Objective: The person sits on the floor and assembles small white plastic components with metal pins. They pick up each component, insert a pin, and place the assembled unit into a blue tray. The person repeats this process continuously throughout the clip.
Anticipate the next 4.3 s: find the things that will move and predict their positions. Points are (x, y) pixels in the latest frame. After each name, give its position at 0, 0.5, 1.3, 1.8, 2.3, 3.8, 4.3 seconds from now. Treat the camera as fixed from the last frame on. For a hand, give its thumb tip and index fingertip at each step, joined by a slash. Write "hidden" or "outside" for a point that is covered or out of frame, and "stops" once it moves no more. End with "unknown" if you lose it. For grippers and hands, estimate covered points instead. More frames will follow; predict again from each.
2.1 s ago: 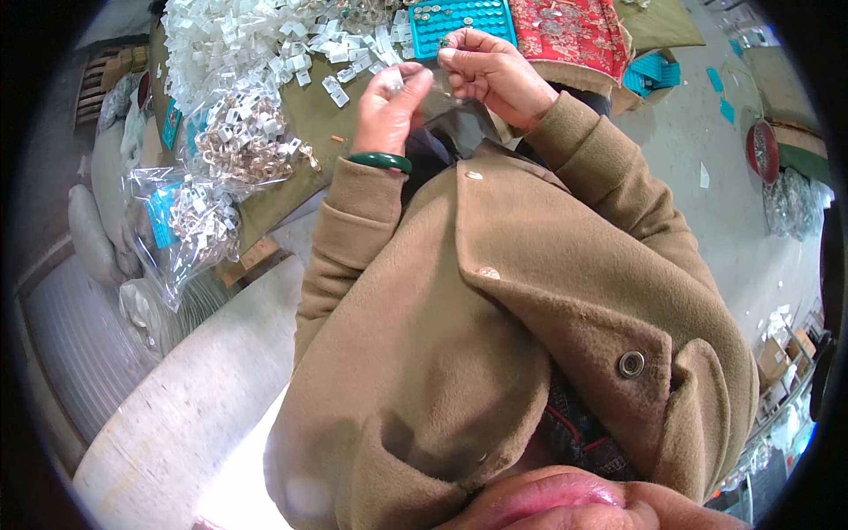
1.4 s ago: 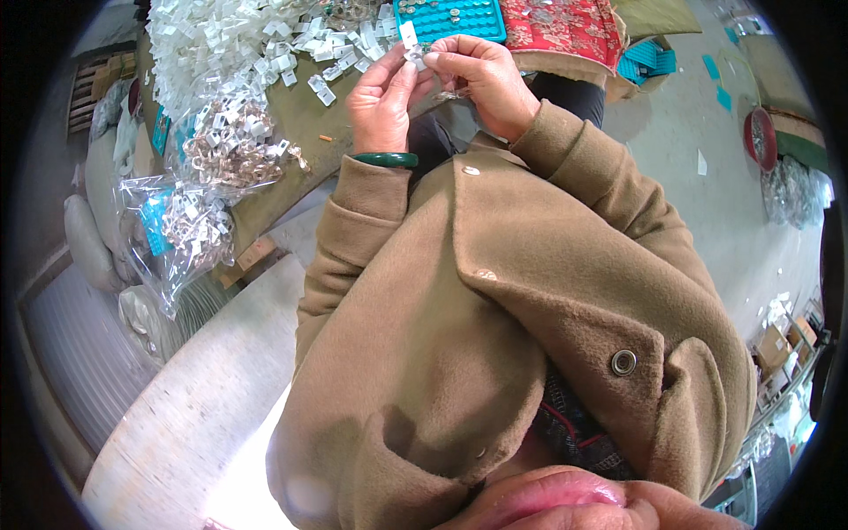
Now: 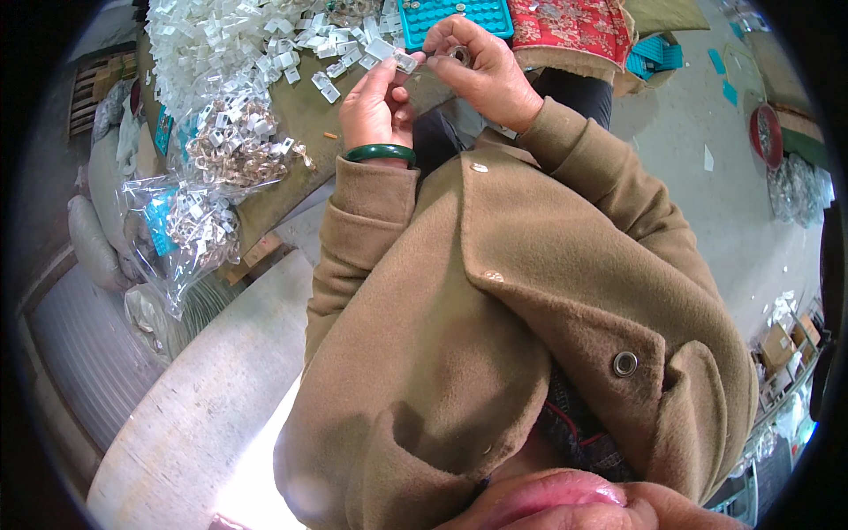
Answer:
small white hinged plastic case: (394, 56) (400, 56) (428, 45) (415, 41) (417, 33) (424, 40) (427, 48)
coiled LED wire with small circuit board: (457, 56) (462, 71) (469, 85) (457, 72) (460, 69) (459, 77) (456, 89)
left hand: (386, 59)/(396, 54) (384, 61)/(398, 56) (429, 60)/(434, 53) (412, 57)/(420, 50) (415, 47)/(423, 41) (422, 58)/(430, 49) (429, 67)/(431, 56)
right hand: (434, 62)/(426, 51) (441, 67)/(443, 60) (467, 7)/(468, 3) outside (443, 10)/(450, 2) (466, 17)/(460, 9) (433, 59)/(425, 50)

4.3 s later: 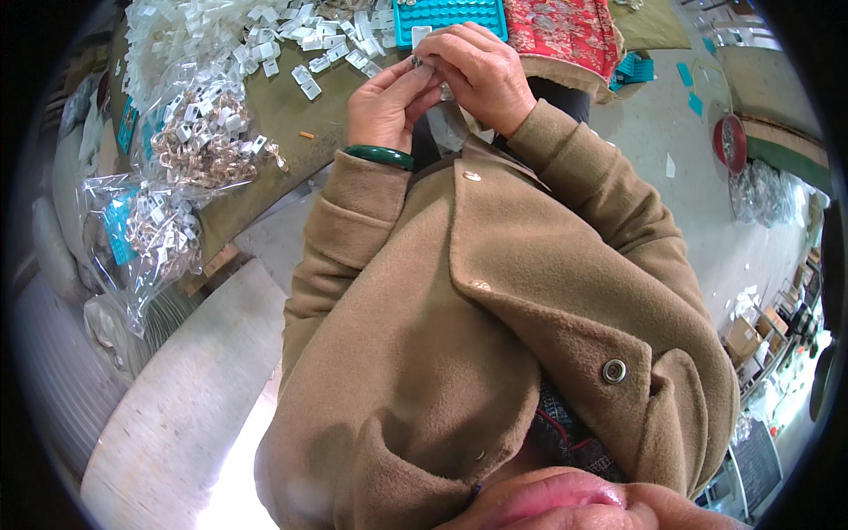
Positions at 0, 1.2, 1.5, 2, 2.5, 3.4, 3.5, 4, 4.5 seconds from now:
small white hinged plastic case: (420, 48) (424, 60) (416, 62) (446, 75) (465, 71) (471, 40) (468, 42) (439, 70) (394, 106)
coiled LED wire with small circuit board: (445, 93) (453, 99) (445, 78) (477, 90) (456, 135) (466, 99) (464, 104) (428, 126) (406, 149)
left hand: (421, 67)/(422, 57) (397, 62)/(406, 60) (393, 59)/(412, 61) (433, 76)/(447, 77) (460, 66)/(474, 75) (450, 34)/(477, 39) (448, 35)/(474, 41) (420, 60)/(442, 68) (387, 99)/(391, 100)
right hand: (429, 59)/(423, 49) (424, 49)/(401, 51) (420, 83)/(401, 53) (464, 91)/(454, 62) (522, 14)/(534, 11) (489, 39)/(490, 32) (486, 41)/(487, 34) (456, 64)/(453, 58) (411, 100)/(399, 91)

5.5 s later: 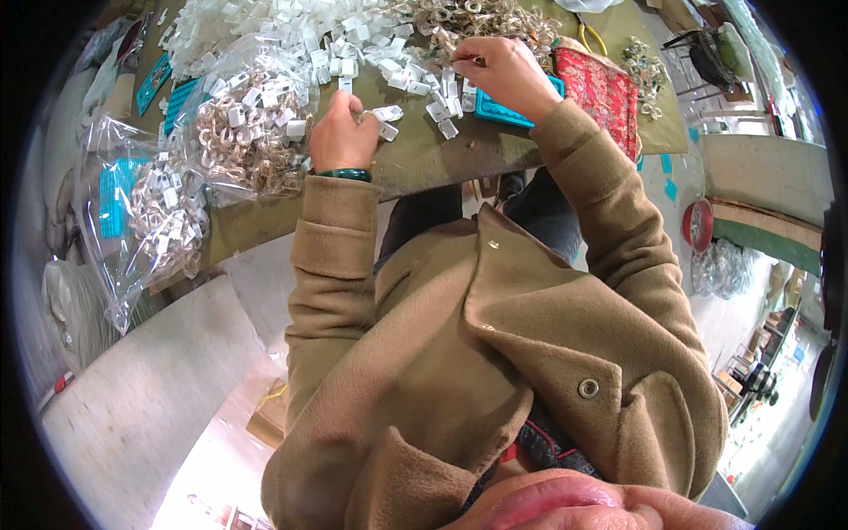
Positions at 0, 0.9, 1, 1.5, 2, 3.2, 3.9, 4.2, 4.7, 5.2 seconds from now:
small white hinged plastic case: hidden (384, 146) (402, 153) (404, 156) hidden hidden hidden hidden hidden hidden
coiled LED wire with small circuit board: hidden (421, 178) (437, 192) (434, 185) (422, 171) hidden (472, 188) (486, 184) (474, 179) (476, 188)
small white hinged plastic case: (384, 117) (396, 111) (420, 120) (383, 115) (362, 113) (464, 128) (476, 120) (484, 117) (480, 112) (478, 126)
coiled LED wire with small circuit board: (447, 56) (434, 56) (433, 61) (439, 79) (430, 90) (505, 147) (515, 188) (517, 183) (508, 186) (503, 177)
left hand: (369, 114)/(354, 115) (375, 118)/(387, 110) (402, 126)/(416, 112) (405, 111)/(417, 111) (393, 99)/(397, 92) (487, 135)/(484, 132) (484, 138)/(483, 120) (490, 139)/(486, 114) (479, 136)/(473, 112) (485, 139)/(474, 130)
right hand: (459, 62)/(459, 54) (450, 41)/(445, 42) (465, 37)/(456, 42) (471, 65)/(459, 61) (472, 73)/(453, 65) (500, 131)/(496, 126) (512, 148)/(508, 146) (506, 143)/(502, 142) (504, 143)/(494, 139) (498, 148)/(488, 142)

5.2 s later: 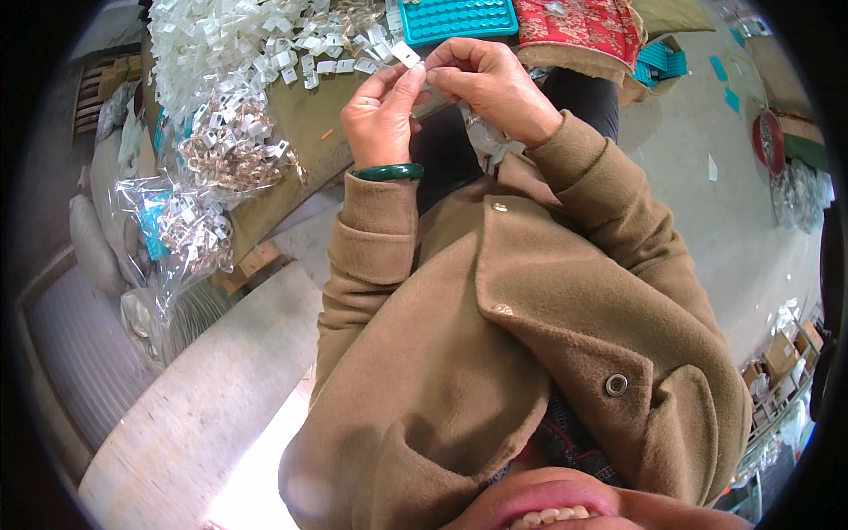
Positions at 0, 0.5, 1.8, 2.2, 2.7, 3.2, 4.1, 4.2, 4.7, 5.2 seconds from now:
small white hinged plastic case: (409, 58) (390, 68) (415, 62) (409, 49) (403, 39) (412, 43) (408, 42) (404, 43) (419, 45) (425, 49)
coiled LED wire with small circuit board: (457, 101) (465, 58) (464, 96) (453, 84) (450, 73) (442, 89) (446, 91) (447, 84) (450, 94) hidden
left hand: (415, 68)/(410, 63) (387, 70)/(397, 65) (410, 73)/(423, 67) (413, 66)/(422, 56) (403, 56)/(411, 45) (419, 68)/(419, 53) (404, 60)/(411, 53) (403, 61)/(410, 54) (422, 64)/(425, 57) (422, 74)/(420, 56)
right hand: (430, 72)/(421, 70) (443, 64)/(441, 55) outside outside outside (420, 58)/(418, 49) outside outside (426, 50)/(425, 43) (434, 54)/(446, 47)

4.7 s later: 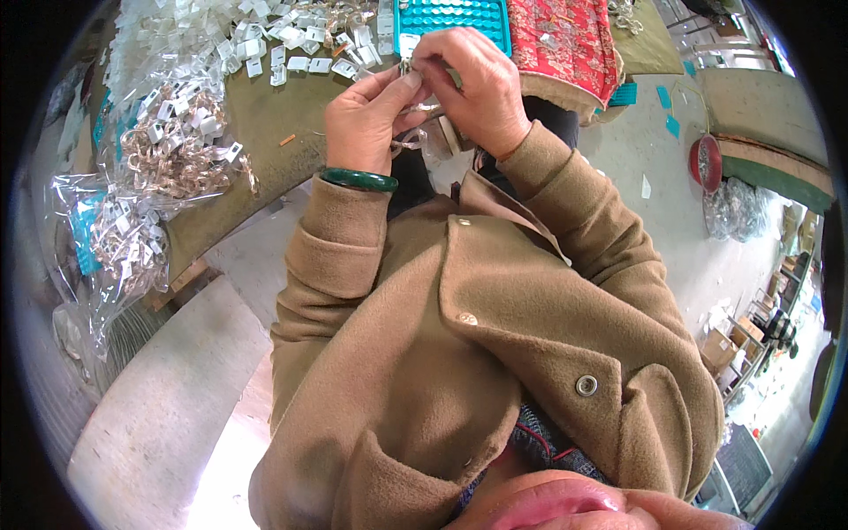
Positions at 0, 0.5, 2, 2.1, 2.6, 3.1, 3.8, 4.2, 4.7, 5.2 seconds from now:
small white hinged plastic case: hidden hidden hidden (447, 145) (449, 143) (452, 140) (426, 137) (411, 137) (418, 144) (409, 144)
coiled LED wire with small circuit board: (412, 139) hidden (474, 183) (473, 184) (463, 170) (469, 172) (445, 163) (425, 160) (430, 168) (418, 167)
small white hinged plastic case: (408, 54) (420, 61) (467, 105) (476, 109) (480, 100) (475, 99) (449, 82) (433, 86) (441, 94) (433, 98)
coiled LED wire with small circuit board: (431, 111) hidden (460, 137) (462, 141) (472, 159) (478, 163) (462, 163) (449, 160) (446, 157) (434, 158)
left hand: (410, 76)/(410, 68) (413, 86)/(409, 67) (443, 93)/(459, 97) (454, 100)/(468, 98) (473, 98)/(488, 100) (458, 91)/(482, 93) (425, 84)/(447, 81) (412, 81)/(433, 83) (426, 89)/(445, 90) (418, 90)/(430, 101)
right hand: (421, 62)/(425, 54) (432, 68)/(444, 63) (481, 119)/(474, 92) (495, 120)/(489, 89) (546, 48)/(550, 42) (558, 53)/(543, 46) (505, 69)/(490, 65) (492, 68)/(477, 68) (459, 91)/(454, 82) (450, 95)/(445, 88)

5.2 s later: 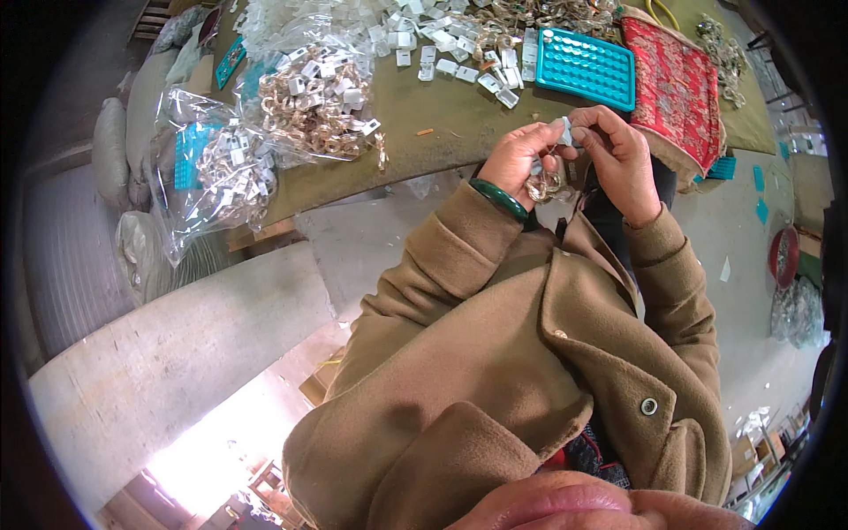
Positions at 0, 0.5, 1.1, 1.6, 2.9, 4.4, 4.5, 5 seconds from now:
coiled LED wire with small circuit board: (538, 189) (485, 187) hidden hidden hidden hidden hidden hidden
small white hinged plastic case: (563, 131) (477, 107) hidden hidden hidden hidden hidden hidden
coiled LED wire with small circuit board: (554, 185) (491, 178) hidden hidden hidden hidden hidden hidden
coiled LED wire with small circuit board: hidden hidden hidden (500, 35) (551, 144) (545, 162) (543, 148) (557, 157)
small white hinged plastic case: (457, 70) (457, 70) (457, 70) (457, 70) (457, 70) (479, 92) (479, 96) (523, 84)
left hand: (552, 121)/(560, 133) (488, 102)/(497, 105) (324, 56)/(294, 46) (318, 54)/(314, 51) (541, 128)/(544, 132) (480, 78)/(471, 85) (480, 85)/(472, 93) (521, 106)/(524, 91)
right hand: (579, 132)/(576, 125) (551, 120)/(547, 108) (520, 42)/(520, 45) (524, 32)/(521, 28) (567, 120)/(553, 101) (546, 130)/(546, 129) (542, 124)/(542, 122) (552, 116)/(549, 113)

